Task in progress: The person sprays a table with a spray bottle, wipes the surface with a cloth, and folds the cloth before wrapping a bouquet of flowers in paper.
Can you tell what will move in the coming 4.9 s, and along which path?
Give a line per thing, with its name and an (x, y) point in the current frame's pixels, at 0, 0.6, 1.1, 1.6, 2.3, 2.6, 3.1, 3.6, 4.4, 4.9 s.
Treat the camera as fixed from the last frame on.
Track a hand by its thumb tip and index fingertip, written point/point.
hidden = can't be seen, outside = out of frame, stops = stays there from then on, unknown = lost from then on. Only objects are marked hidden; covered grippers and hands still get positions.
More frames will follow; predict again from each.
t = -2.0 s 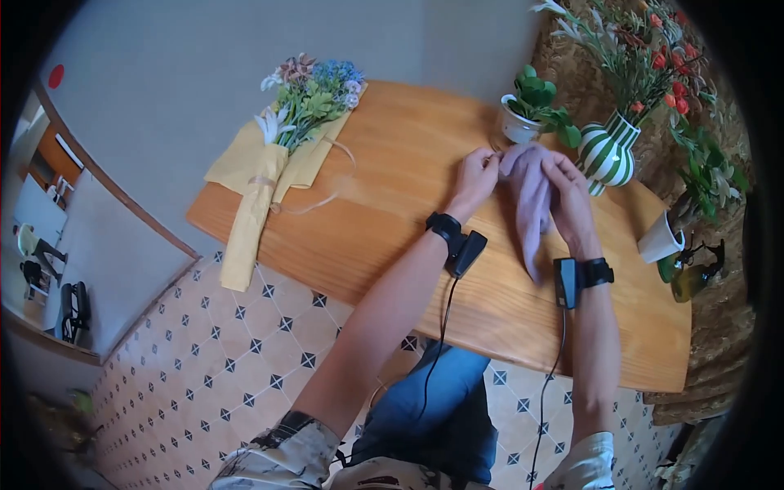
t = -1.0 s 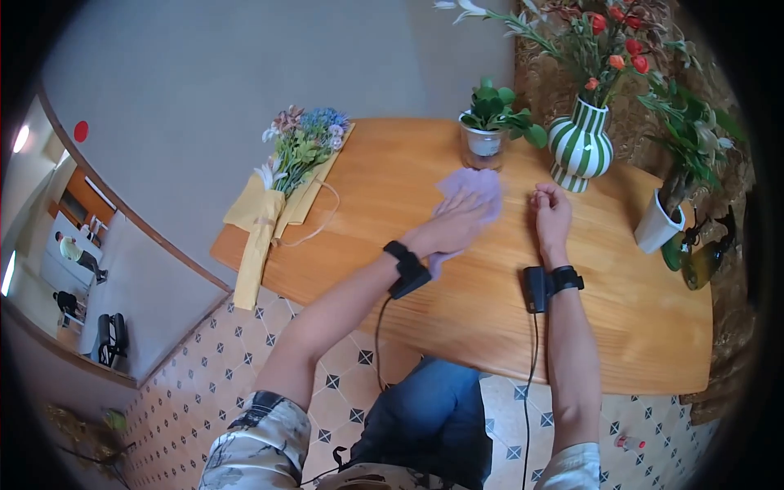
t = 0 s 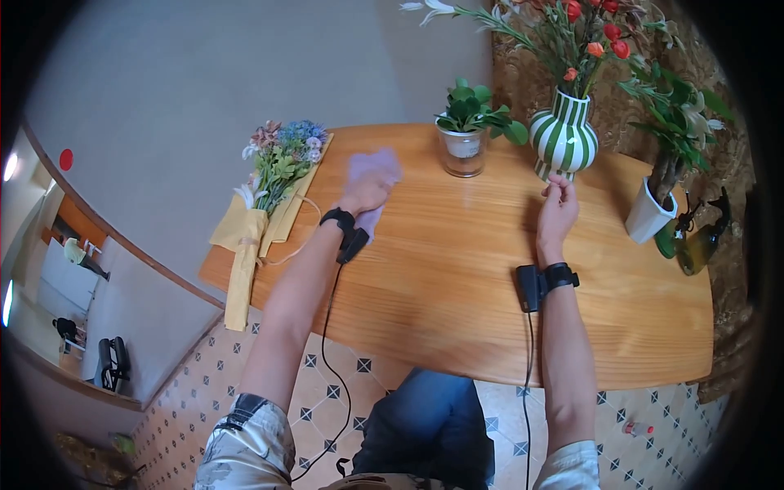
purple cleaning cloth: (371, 184) (464, 242) (516, 207) (511, 246) (382, 212) (375, 179) (374, 152) (371, 143) (399, 183) (404, 209)
left hand: (394, 182)/(394, 174) (473, 271)/(488, 250) (541, 232)/(543, 214) (525, 289)/(530, 275) (391, 220)/(402, 202) (392, 171)/(390, 159) (386, 141)/(385, 136) (385, 136)/(380, 128) (427, 184)/(421, 169) (425, 221)/(430, 198)
right hand: (554, 182)/(549, 178) (577, 187)/(572, 181) (579, 190)/(574, 183) (576, 189)/(573, 183) (573, 191)/(569, 184) (563, 188)/(560, 182) (556, 187)/(552, 182) stops

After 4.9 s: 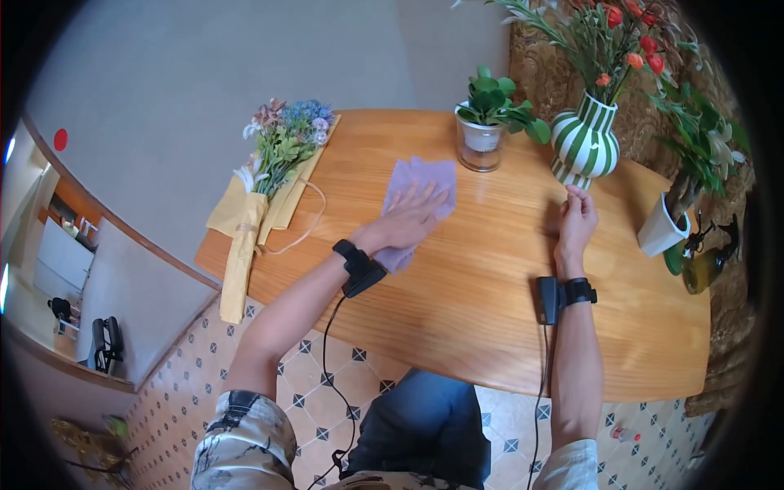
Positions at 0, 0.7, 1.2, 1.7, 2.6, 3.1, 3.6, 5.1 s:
purple cleaning cloth: (416, 202) (385, 124) (390, 136) (412, 182) (421, 204) (422, 205) (422, 213) (414, 211)
left hand: (439, 216)/(444, 192) (402, 116)/(398, 111) (413, 134)/(404, 121) (436, 190)/(433, 167) (444, 216)/(444, 188) (446, 216)/(444, 187) (446, 222)/(445, 194) (435, 209)/(421, 182)

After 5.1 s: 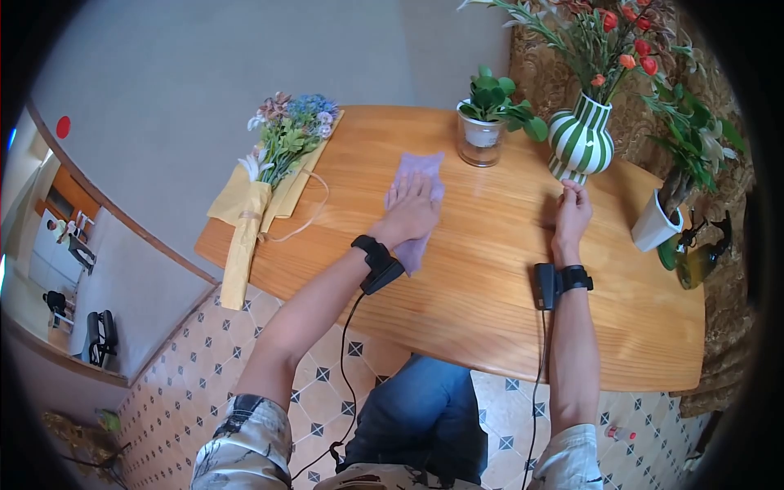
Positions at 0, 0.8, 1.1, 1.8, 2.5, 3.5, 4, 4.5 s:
flower bouquet with yellow-wrapped stems: (263, 181) (263, 181) (263, 181) (261, 183) (241, 164) (285, 168) stops
left hand: (436, 200)/(423, 175) (439, 204)/(431, 178) (432, 205)/(423, 176) (277, 203)/(245, 183) (246, 179)/(247, 184) (283, 184)/(274, 182) (337, 175)/(320, 146) (446, 206)/(441, 179)

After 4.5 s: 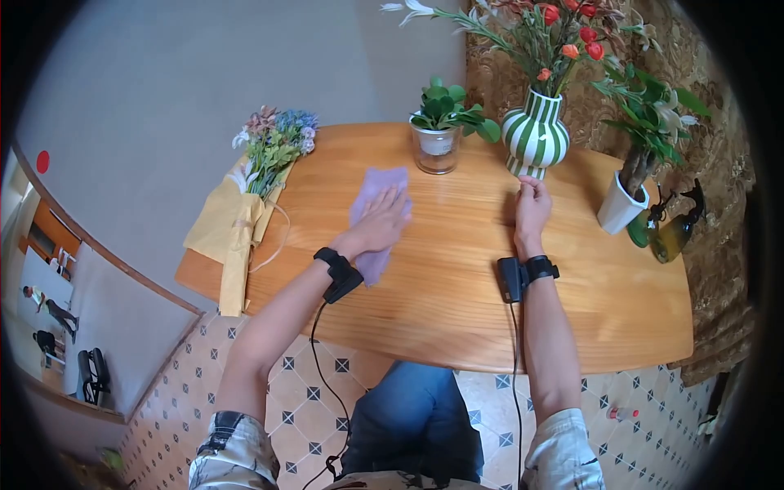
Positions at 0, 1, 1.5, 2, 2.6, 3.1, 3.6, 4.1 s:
purple cleaning cloth: (380, 217) (443, 248) (440, 251) (440, 251) (391, 257) (404, 255) (416, 246) (543, 225)
left hand: (407, 215)/(400, 190) (405, 183)/(418, 179) (361, 168)/(374, 174) (345, 167)/(359, 178) (339, 169)/(358, 178) (336, 175)/(356, 185) (338, 172)/(357, 184) (344, 174)/(364, 188)
right hand: (525, 183)/(520, 178) (504, 180)/(502, 176) (425, 241)/(433, 208) (426, 238)/(423, 228) (360, 232)/(357, 225) (387, 230)/(382, 224) (409, 246)/(402, 220) (547, 227)/(539, 207)

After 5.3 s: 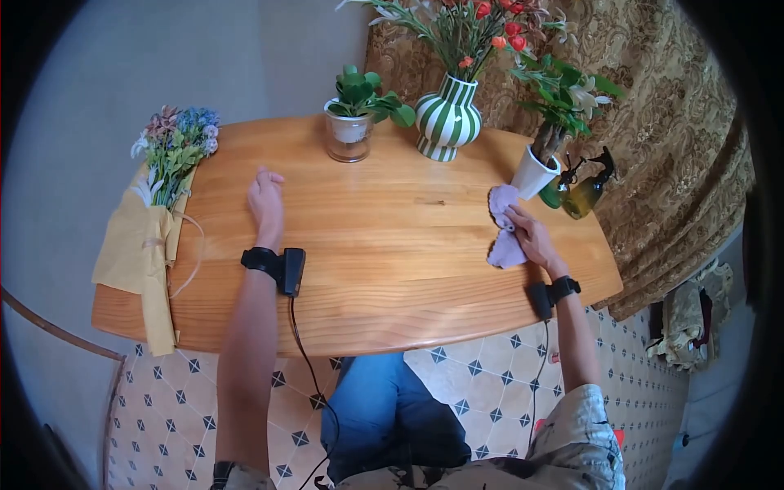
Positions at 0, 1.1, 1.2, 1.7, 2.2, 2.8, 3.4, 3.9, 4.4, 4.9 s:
purple cleaning cloth: (506, 228) (562, 242) (553, 244) (410, 218) (393, 193) (394, 193) (396, 186) (361, 173) (343, 195) (369, 201)
left hand: (261, 169)/(280, 184) (263, 173)/(279, 183) (264, 170)/(281, 183) (262, 166)/(281, 181) (265, 166)/(283, 184) (361, 177)/(351, 183) (391, 219)/(394, 191) (327, 152)/(337, 155) (322, 160)/(343, 162) (273, 164)/(283, 173)
right hand: (518, 228)/(507, 213) (570, 246)/(565, 233) (561, 248)/(555, 235) (412, 208)/(399, 196) (392, 179)/(389, 163) (419, 165)/(418, 162) (422, 173)/(421, 167) (413, 162)/(411, 151) (381, 202)/(375, 174) (425, 165)/(418, 171)

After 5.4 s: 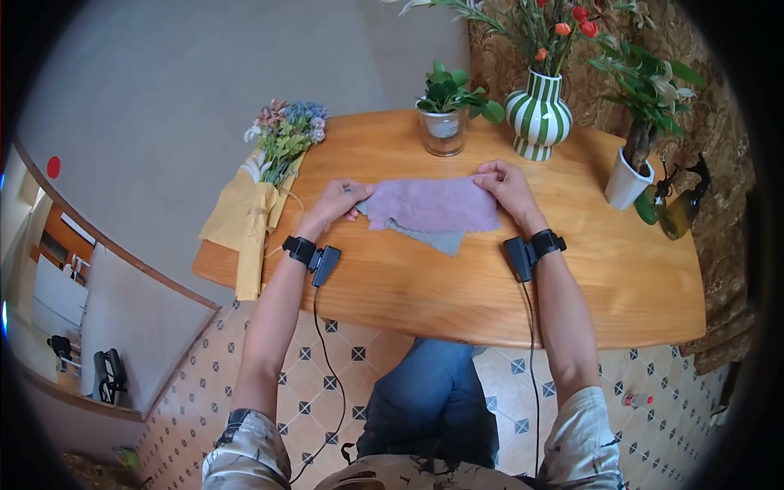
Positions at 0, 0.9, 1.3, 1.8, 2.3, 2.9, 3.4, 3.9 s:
purple cleaning cloth: (429, 208) (430, 205) (429, 204) (420, 204) (419, 201) stops
left hand: (369, 188)/(367, 197) (377, 206)/(363, 191) (366, 188)/(359, 173) (352, 196)/(344, 188) (354, 175)/(354, 165) (345, 184)/(347, 178) (355, 187)/(346, 184) (373, 174)/(361, 179)
right hand: (477, 180)/(478, 175) (489, 174)/(493, 170) (482, 179)/(489, 171) (477, 184)/(485, 174) (481, 183)/(483, 173) (479, 179)/(482, 174) (470, 185)/(477, 176) (467, 193)/(472, 184)

